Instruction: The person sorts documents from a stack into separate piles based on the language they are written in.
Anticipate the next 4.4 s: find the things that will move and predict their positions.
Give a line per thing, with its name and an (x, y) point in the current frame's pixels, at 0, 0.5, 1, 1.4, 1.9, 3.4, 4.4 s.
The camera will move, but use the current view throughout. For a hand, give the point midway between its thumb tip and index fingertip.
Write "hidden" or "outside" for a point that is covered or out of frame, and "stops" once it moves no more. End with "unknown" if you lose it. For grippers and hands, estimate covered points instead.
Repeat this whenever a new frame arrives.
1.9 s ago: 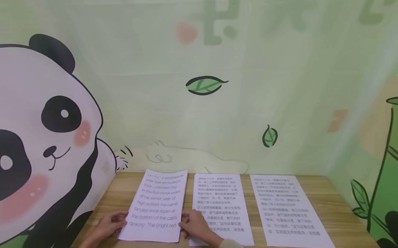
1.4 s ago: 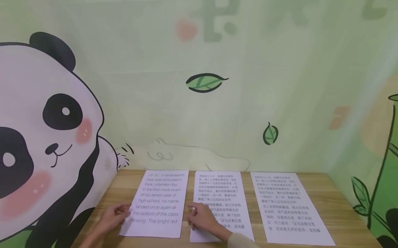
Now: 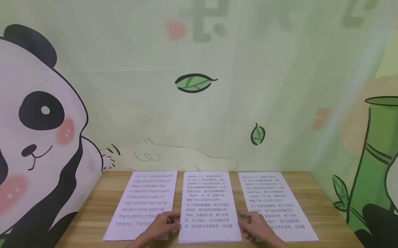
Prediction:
white sheet with Chinese text: (208, 205) (209, 205) (208, 205) (209, 205) (209, 205) (220, 199) (247, 197)
left hand: (180, 213) (181, 213) (181, 214) (181, 214) (182, 213) (192, 213) (219, 211)
right hand: (233, 211) (230, 211) (230, 211) (231, 210) (232, 213) (243, 207) (269, 206)

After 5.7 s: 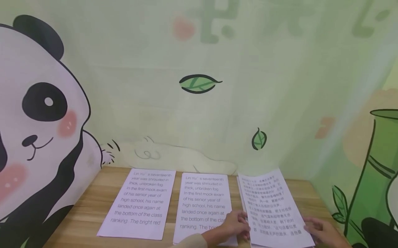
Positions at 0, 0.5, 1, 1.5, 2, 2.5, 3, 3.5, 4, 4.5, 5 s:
left hand: (244, 215) (242, 214) (231, 211) (199, 206) (178, 208) (177, 212) (177, 212) stops
right hand: (291, 215) (292, 217) (291, 214) (271, 209) (243, 212) (231, 217) (228, 220) (229, 220) (228, 221) stops

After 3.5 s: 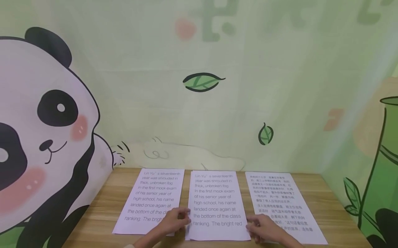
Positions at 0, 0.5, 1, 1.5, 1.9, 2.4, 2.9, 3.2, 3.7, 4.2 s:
white sheet with English text: (216, 203) (216, 205) (216, 204) (216, 204) (213, 201) (200, 201) (181, 200) (170, 199) (159, 202) (154, 201)
left hand: (189, 209) (190, 210) (190, 212) (190, 211) (187, 210) (174, 211) (157, 209) (146, 206) (136, 207) (131, 207)
right hand: (239, 215) (239, 216) (238, 218) (239, 218) (236, 216) (223, 215) (205, 212) (194, 210) (181, 211) (176, 209)

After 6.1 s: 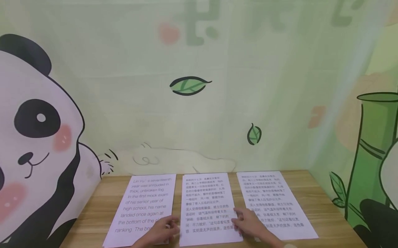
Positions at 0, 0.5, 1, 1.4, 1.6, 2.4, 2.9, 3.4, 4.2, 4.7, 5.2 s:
white sheet with Chinese text: (209, 207) (209, 205) (210, 206) (211, 207) (211, 207) (210, 207) (211, 208) (216, 203) (243, 202) (261, 199) (270, 200)
left hand: (178, 216) (182, 217) (182, 216) (183, 214) (184, 213) (183, 219) (184, 221) (191, 218) (216, 217) (234, 213) (244, 212)
right hand: (227, 207) (232, 209) (231, 211) (232, 210) (233, 210) (231, 218) (234, 218) (243, 214) (270, 211) (287, 207) (295, 206)

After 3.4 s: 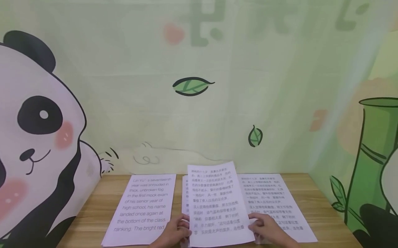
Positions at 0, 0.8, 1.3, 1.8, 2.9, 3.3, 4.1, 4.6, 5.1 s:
white sheet with Chinese text: (217, 204) (244, 203) (261, 201) (270, 202) (270, 206) stops
white sheet with Chinese text: (185, 200) (185, 200) (185, 200) (185, 200) (185, 200) (185, 200) (185, 200) (202, 207) (202, 211)
left hand: (190, 219) (216, 219) (233, 215) (244, 214) (228, 209) (199, 206) (181, 214) stops
right hand: (242, 216) (269, 214) (286, 209) (294, 208) (292, 211) (269, 211) (236, 217) stops

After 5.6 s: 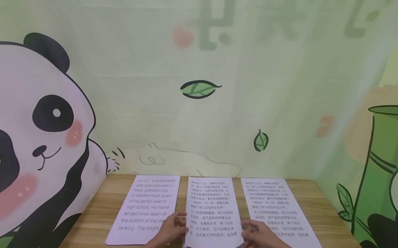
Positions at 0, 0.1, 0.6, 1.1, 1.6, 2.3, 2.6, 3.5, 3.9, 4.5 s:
white sheet with Chinese text: (213, 211) (213, 210) (213, 210) (213, 210) (212, 206) (215, 206) (219, 204) (243, 200) (256, 203) (267, 204)
left hand: (186, 213) (185, 214) (185, 219) (185, 220) (186, 219) (189, 219) (193, 218) (217, 218) (228, 219) (240, 221)
right hand: (237, 221) (237, 222) (234, 224) (235, 225) (236, 223) (240, 222) (246, 219) (271, 216) (283, 217) unknown

